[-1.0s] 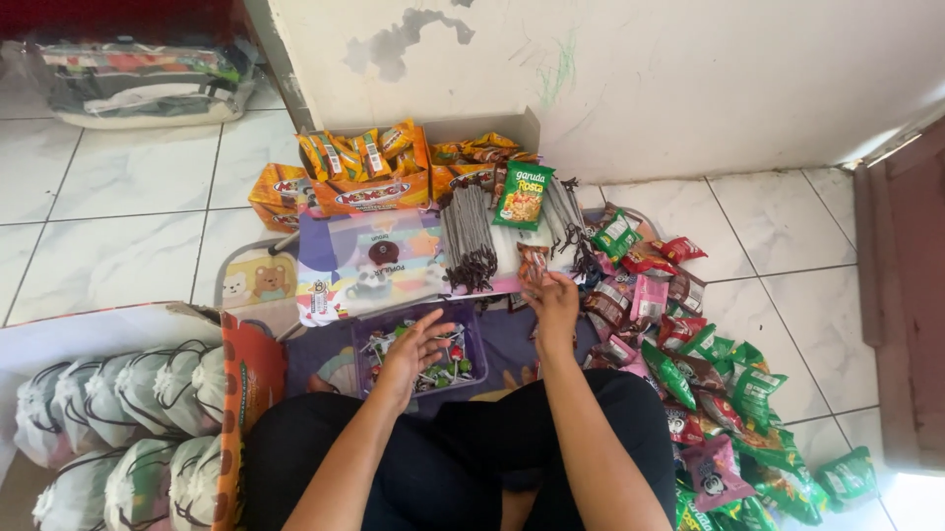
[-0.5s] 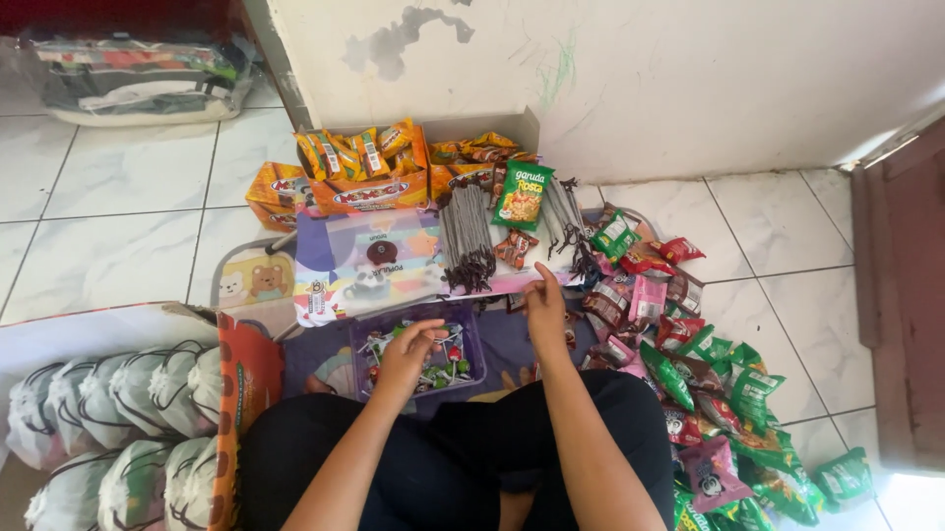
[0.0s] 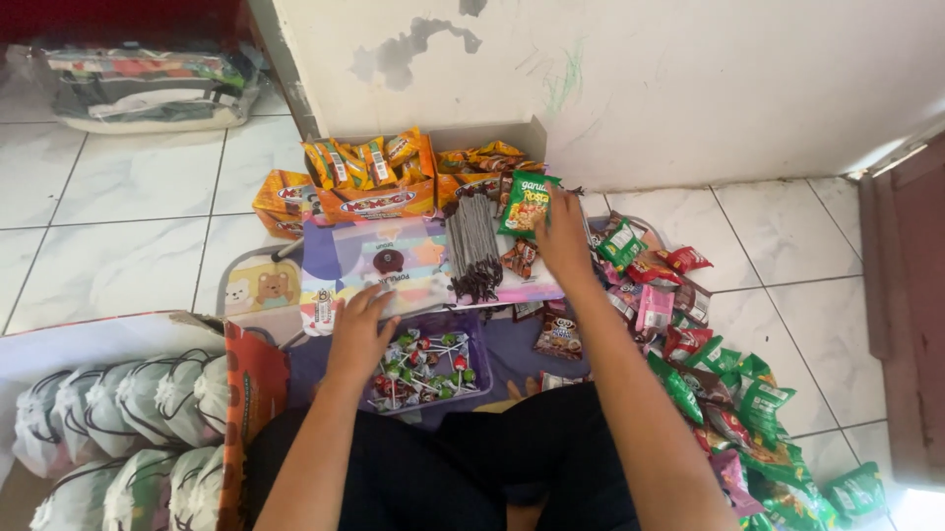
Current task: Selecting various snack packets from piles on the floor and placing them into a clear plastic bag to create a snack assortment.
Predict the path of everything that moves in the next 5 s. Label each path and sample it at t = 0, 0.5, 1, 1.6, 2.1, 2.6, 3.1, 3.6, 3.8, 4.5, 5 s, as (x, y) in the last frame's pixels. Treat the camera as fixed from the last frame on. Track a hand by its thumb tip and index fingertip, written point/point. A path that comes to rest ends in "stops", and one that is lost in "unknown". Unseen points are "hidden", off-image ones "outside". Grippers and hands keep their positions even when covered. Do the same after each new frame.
green Garuda Rosta snack packet: (529, 205) (529, 209) (474, 306) (475, 321) (433, 322) (457, 351) (445, 339) (443, 335) (442, 336) (414, 305) (417, 307)
clear plastic bag with bear print: (388, 268) (390, 267) (381, 283) (395, 304) (425, 318) (450, 352) (456, 357) (456, 358) (457, 359) (447, 325) (448, 331)
left hand: (396, 321)/(392, 296) (397, 317)/(398, 310) (399, 323)/(397, 323) (428, 341)/(425, 343) (472, 385)/(471, 378) (398, 315)/(403, 297) (419, 338)/(427, 340) (427, 349)/(431, 343) (426, 351)/(430, 344) (406, 327)/(411, 325) (409, 329)/(414, 326)
right hand: (539, 223)/(548, 180) (539, 206)/(544, 184) (484, 309)/(493, 293) (484, 319)/(496, 313) (459, 349)/(465, 327) (482, 346)/(493, 318) (476, 350)/(481, 328) (471, 343)/(465, 331) (469, 340)/(466, 325) (544, 277)/(536, 288) (541, 276)/(538, 285)

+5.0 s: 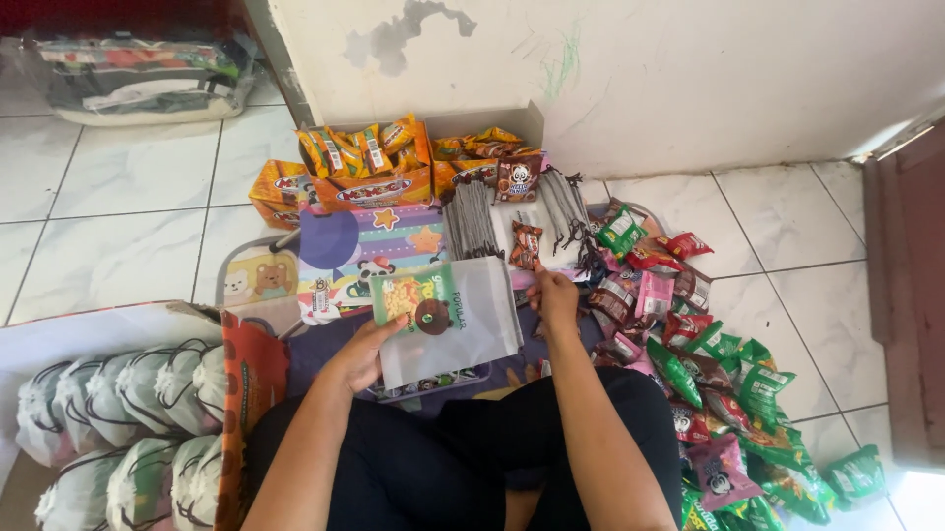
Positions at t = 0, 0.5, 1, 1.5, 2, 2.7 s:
green Garuda Rosta snack packet: (413, 298) (400, 292) (418, 308) (424, 309) (423, 314) (395, 312)
small brown candy packet: (526, 246) (537, 249) (485, 326) (436, 361) (408, 362) hidden
clear plastic bag with bear print: (444, 320) (434, 310) (448, 331) (447, 336) (441, 338) (422, 309)
left hand: (405, 319)/(411, 317) (392, 312)/(396, 307) (408, 324)/(409, 321) (409, 326)/(412, 326) (413, 326)/(409, 330) (333, 300)/(407, 295)
right hand: (538, 265)/(535, 274) (555, 275)/(557, 277) (524, 319)/(523, 313) (476, 346)/(471, 331) (445, 341)/(450, 364) (470, 273)/(452, 258)

